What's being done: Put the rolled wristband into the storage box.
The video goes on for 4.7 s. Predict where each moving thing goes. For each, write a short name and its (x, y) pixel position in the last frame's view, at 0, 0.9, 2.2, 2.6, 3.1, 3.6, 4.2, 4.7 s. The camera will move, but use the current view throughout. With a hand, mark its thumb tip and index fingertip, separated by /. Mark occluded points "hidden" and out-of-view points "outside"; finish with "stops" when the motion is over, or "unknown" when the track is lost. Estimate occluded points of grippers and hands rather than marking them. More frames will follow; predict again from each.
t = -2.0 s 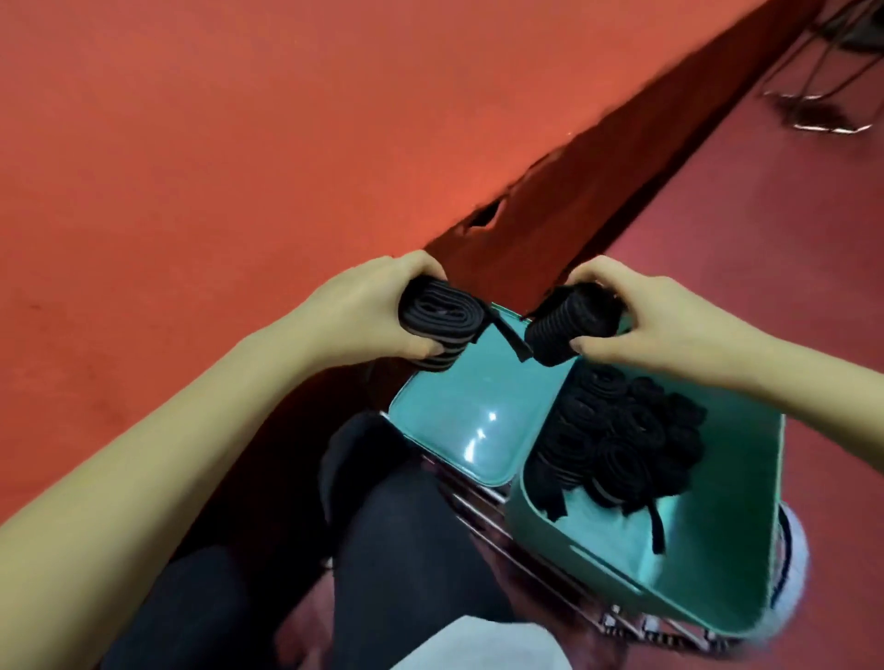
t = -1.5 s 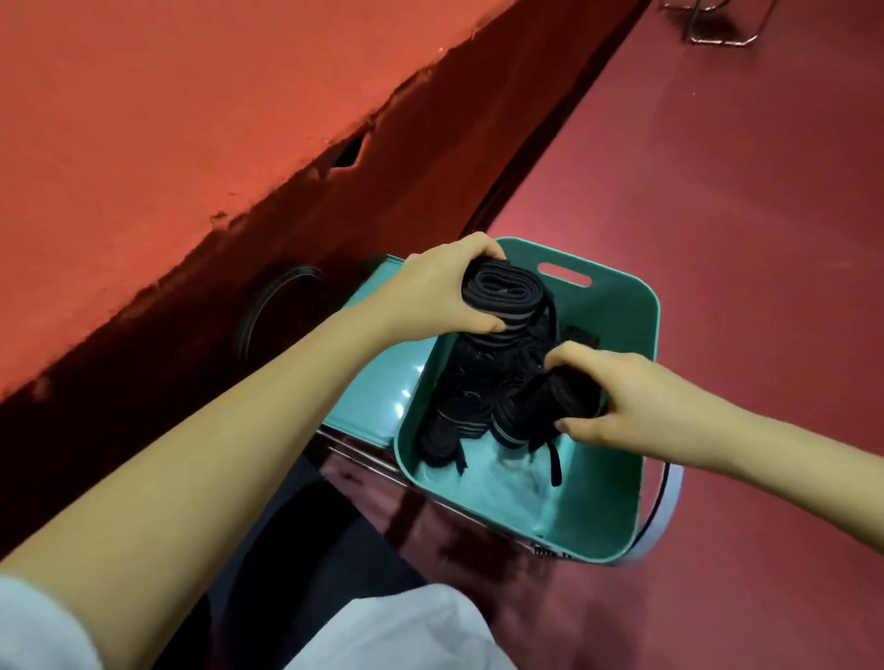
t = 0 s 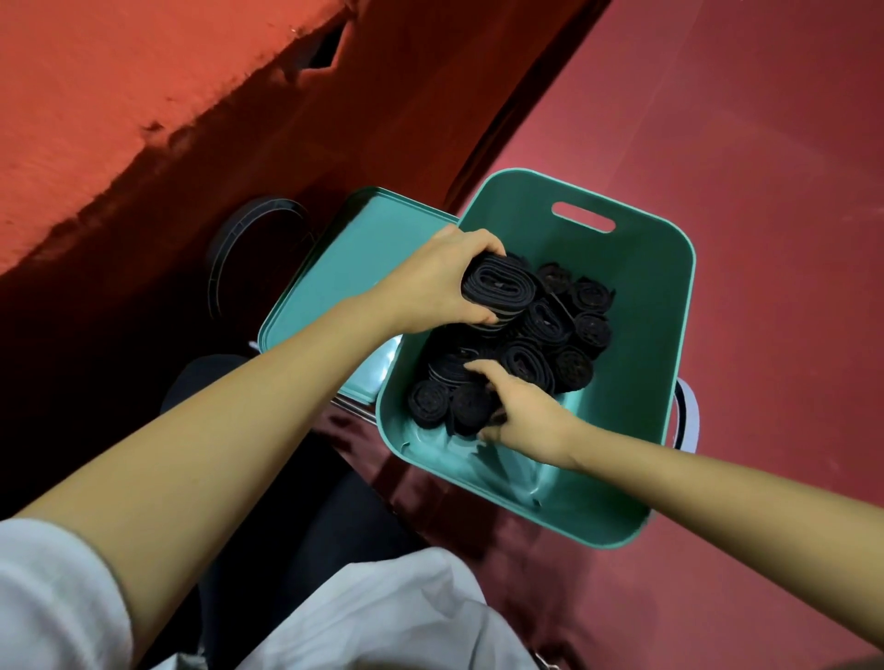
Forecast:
large rolled black wristband: (497, 287) (543, 316) (503, 422) (503, 428) stops
left hand: (496, 318)/(500, 260) (531, 347)/(546, 266) (449, 328)/(461, 289) (445, 327)/(458, 289) (449, 314)/(447, 297) (339, 229)/(341, 224) outside unknown
right hand: (476, 435)/(463, 368) (529, 354)/(535, 265) (506, 457)/(494, 377) (523, 449)/(487, 389) (527, 411)/(499, 360) (426, 251)/(428, 224) outside unknown

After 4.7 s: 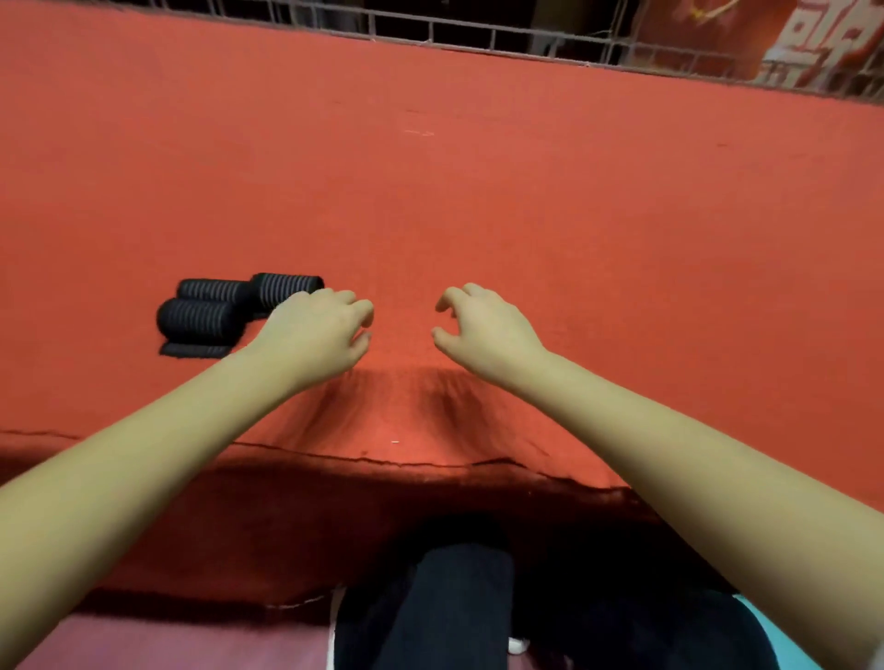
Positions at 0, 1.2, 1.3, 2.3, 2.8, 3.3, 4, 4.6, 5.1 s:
rolled black striped wristband: (197, 321) (192, 341) (191, 344) (623, 381) outside outside outside outside outside
rolled black striped wristband: (287, 290) (247, 302) (245, 308) (676, 378) outside outside outside outside hidden
left hand: (375, 328)/(368, 316) (197, 361)/(208, 322) (189, 362)/(202, 324) (596, 403)/(618, 356) outside outside outside outside outside
right hand: (433, 325)/(439, 303) (272, 307)/(274, 287) (272, 315)/(271, 287) (653, 408)/(660, 360) outside outside outside outside outside

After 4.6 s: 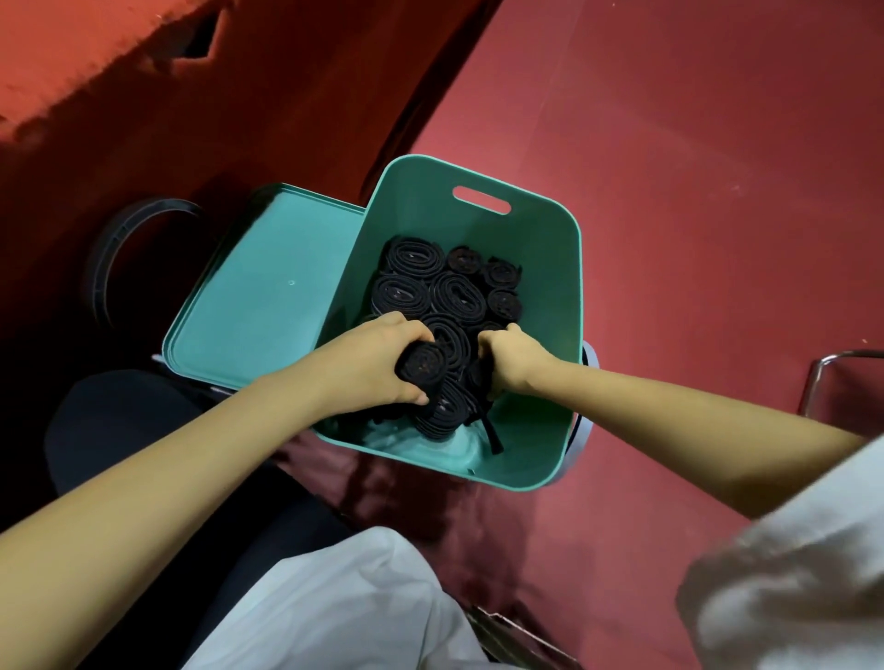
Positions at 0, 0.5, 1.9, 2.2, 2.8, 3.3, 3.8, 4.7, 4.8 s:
rolled black striped wristband: (421, 365) (444, 348) (376, 428) stops
left hand: (429, 401)/(438, 342) (449, 387)/(452, 323) (332, 368)/(344, 317) (330, 369)/(343, 318) (253, 273)/(254, 241) outside unknown
right hand: (489, 400)/(478, 366) (447, 401)/(430, 320) (390, 445)/(360, 411) (386, 447)/(358, 411) (282, 207)/(273, 183) outside unknown

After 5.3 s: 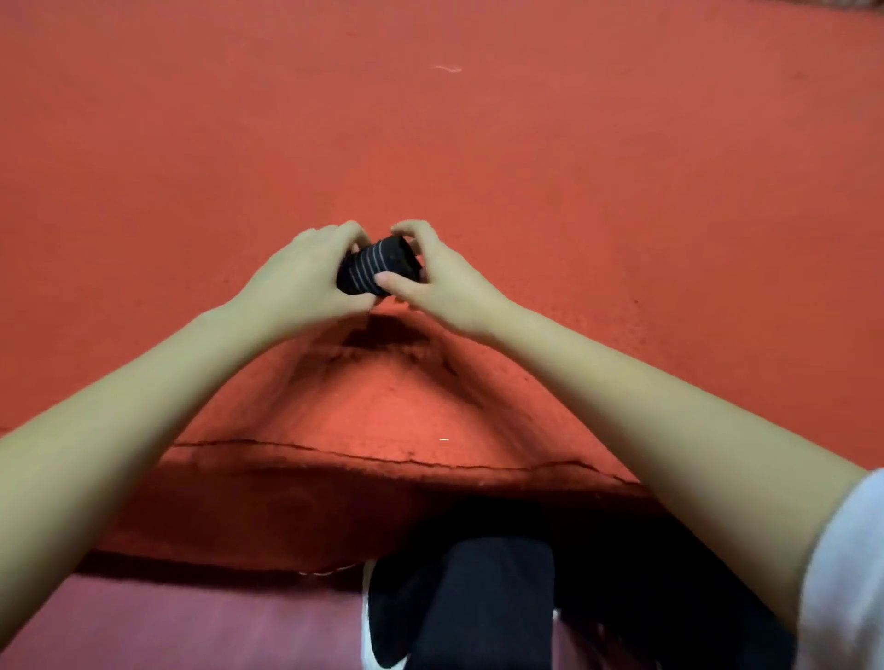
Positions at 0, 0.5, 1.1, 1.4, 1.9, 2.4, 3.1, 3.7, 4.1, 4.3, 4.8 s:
rolled black striped wristband: (378, 267) outside outside outside outside outside outside outside hidden hidden hidden
left hand: (378, 299)/(367, 260) outside outside outside outside outside outside outside outside outside outside/(857, 583)
right hand: (380, 280)/(392, 235) outside outside outside outside outside outside outside outside outside outside

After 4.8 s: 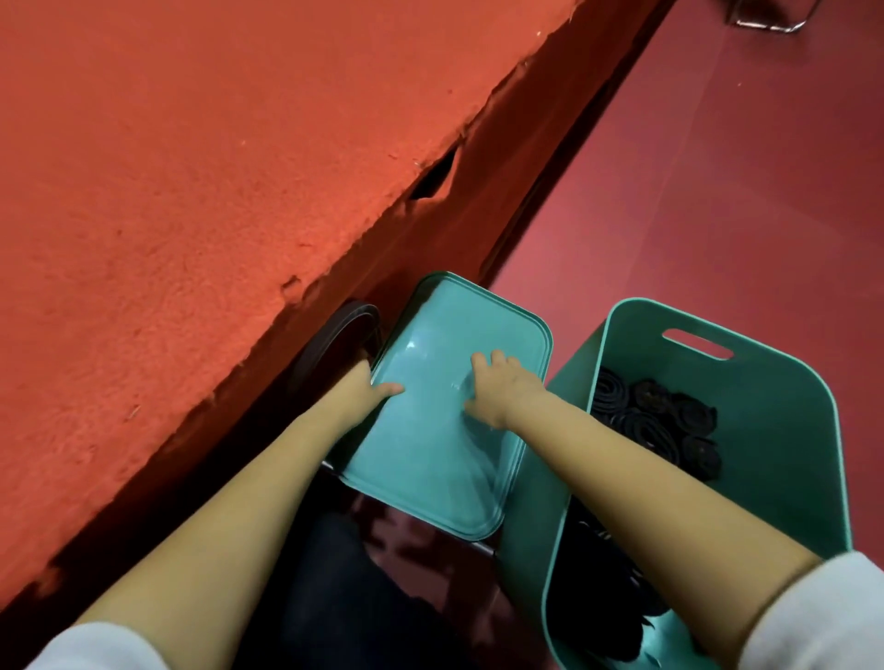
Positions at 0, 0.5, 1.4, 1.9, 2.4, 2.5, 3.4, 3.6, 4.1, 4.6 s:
teal plastic box lid: (445, 405) (471, 392) (547, 425) (709, 475) (700, 498) (694, 495) (782, 603) (746, 565) (746, 559) (755, 558)
left hand: (403, 386)/(372, 365) (446, 355)/(445, 332) (432, 322)/(424, 327) (587, 374)/(600, 348) (609, 389)/(611, 373) (604, 389)/(605, 371) outside/(630, 579) outside/(612, 561) (567, 651)/(602, 557) (576, 641)/(605, 580)
right hand: (473, 393)/(477, 362) (485, 357)/(482, 280) (671, 384)/(682, 318) (863, 465)/outside (824, 509)/(821, 446) (819, 503)/(817, 441) outside/(752, 645) outside/(716, 627) outside/(713, 647) outside/(743, 646)

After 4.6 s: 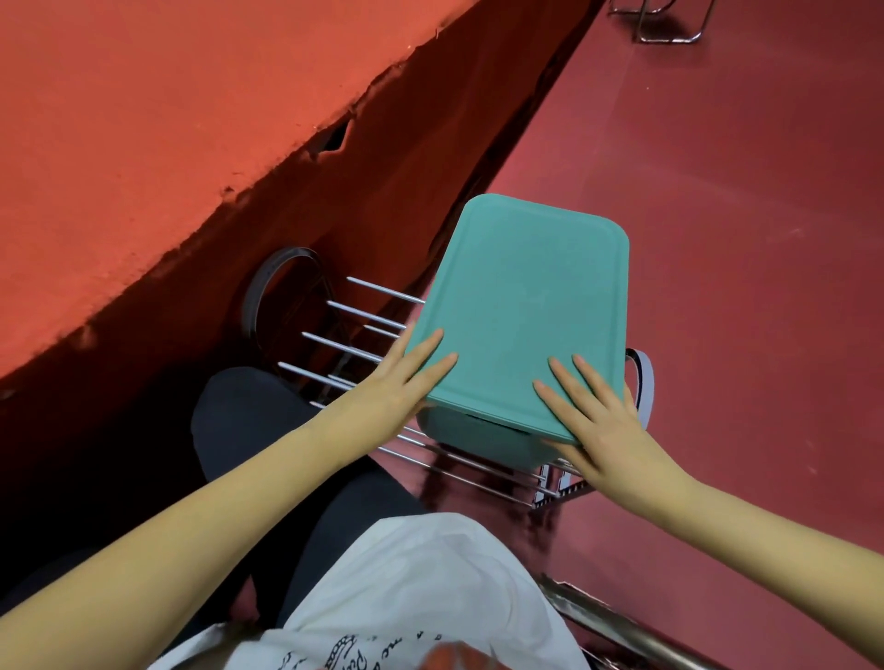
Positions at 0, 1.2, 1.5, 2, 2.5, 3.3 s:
teal plastic box lid: (525, 312) (524, 316) (523, 320) (524, 326) (521, 330) (524, 317)
left hand: (428, 392)/(445, 352) (462, 251)/(463, 232) (475, 207)/(470, 188) (475, 205)/(485, 195) (486, 201)/(496, 199) (502, 320)/(499, 306)
right hand: (544, 427)/(538, 382) (608, 254)/(611, 239) (609, 248)/(615, 236) (607, 221)/(593, 242) (604, 224)/(592, 240) (537, 315)/(541, 300)

